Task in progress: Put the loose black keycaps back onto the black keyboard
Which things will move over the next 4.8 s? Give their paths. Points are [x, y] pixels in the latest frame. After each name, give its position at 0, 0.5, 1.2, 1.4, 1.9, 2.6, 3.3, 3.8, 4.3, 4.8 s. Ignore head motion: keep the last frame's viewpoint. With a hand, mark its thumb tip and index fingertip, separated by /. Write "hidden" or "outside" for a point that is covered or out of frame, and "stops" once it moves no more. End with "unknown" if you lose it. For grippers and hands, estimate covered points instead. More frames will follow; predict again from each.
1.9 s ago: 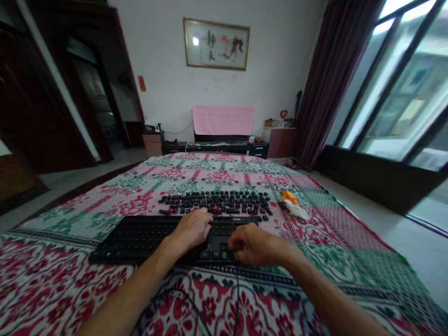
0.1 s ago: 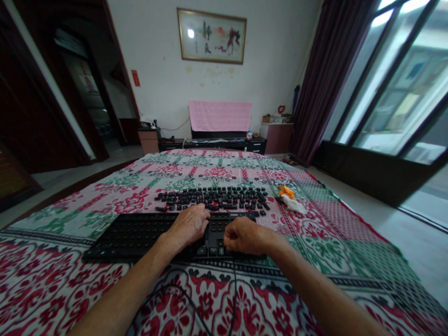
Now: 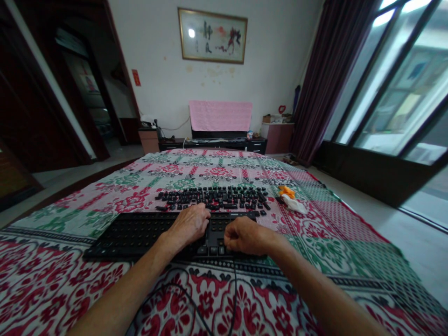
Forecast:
wide black keycap: hidden hidden [253, 211] [254, 213] [250, 224] [250, 240] [248, 245] stops
right hand: [234, 243]/[234, 249] [240, 239]/[234, 242] [260, 213]/[253, 211] [259, 214]/[255, 213] [257, 229]/[249, 225] [259, 245]/[253, 245] [258, 252]/[252, 248] [258, 253]/[251, 248] [258, 248]/[257, 247] [258, 249]/[263, 251]

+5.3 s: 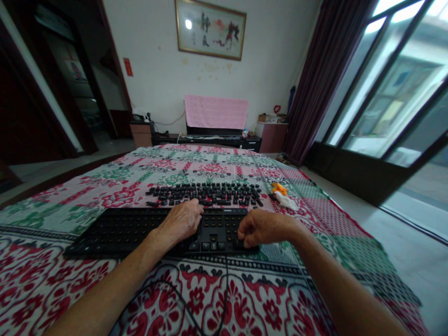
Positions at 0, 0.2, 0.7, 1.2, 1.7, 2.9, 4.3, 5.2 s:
left hand: [201, 215]/[200, 218] [202, 215]/[200, 218] [201, 214]/[200, 218] [201, 215]/[200, 218] [201, 215]/[200, 218] [234, 244]/[235, 242] stops

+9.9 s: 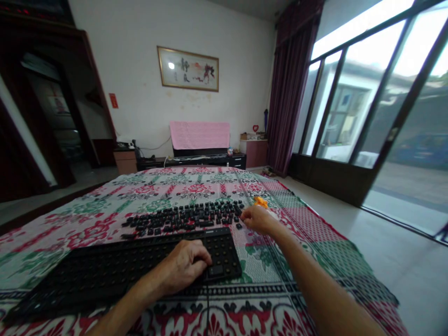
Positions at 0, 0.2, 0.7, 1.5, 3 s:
small black keycap: [239, 226] [239, 226] [240, 228] [227, 266] hidden
left hand: [203, 263]/[211, 268] [202, 263]/[212, 267] [203, 263]/[212, 267] [202, 263]/[212, 267] [143, 227]/[145, 225]
right hand: [248, 220]/[243, 222] [247, 226]/[238, 224] [245, 229]/[242, 232] [238, 272]/[232, 268] [245, 244]/[242, 247]

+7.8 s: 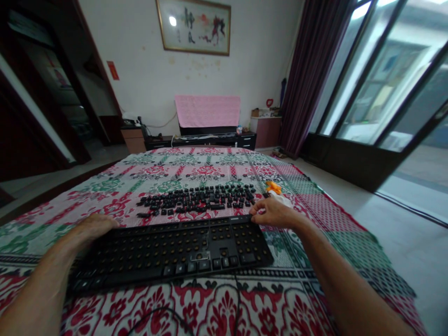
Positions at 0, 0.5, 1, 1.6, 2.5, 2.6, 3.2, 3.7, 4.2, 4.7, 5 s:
black keyboard: [175, 250] [170, 249] [162, 252] stops
small black keycap: hidden hidden hidden [257, 216] [249, 254] stops
left hand: [117, 223]/[114, 230] [113, 219]/[107, 222] [120, 207]/[116, 211] [180, 217]/[182, 218] [181, 220]/[185, 219] stops
right hand: [257, 218]/[254, 217] [251, 219]/[246, 218] [263, 203]/[261, 203] [263, 220]/[257, 219] [260, 257]/[254, 254] [260, 258]/[254, 254] [259, 255]/[257, 255] [263, 245]/[261, 250] [262, 206]/[261, 211] [255, 205]/[258, 211] [257, 206]/[260, 214]

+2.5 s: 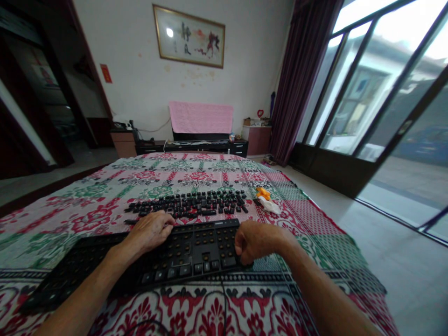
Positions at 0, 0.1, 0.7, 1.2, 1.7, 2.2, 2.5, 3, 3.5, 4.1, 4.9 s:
long black keycap: [244, 208] [244, 208] [244, 208] [244, 208] [244, 208] [244, 208] [244, 208] [244, 208] [246, 212] [248, 213] [239, 247]
right hand: [249, 261]/[244, 258] [249, 262]/[244, 259] [248, 259]/[246, 260] [252, 250]/[250, 254] [253, 211]/[251, 216] [246, 210]/[248, 217] [248, 211]/[250, 219] [246, 211]/[253, 221] [252, 217]/[243, 208] [251, 219]/[247, 214] [250, 255]/[237, 245]

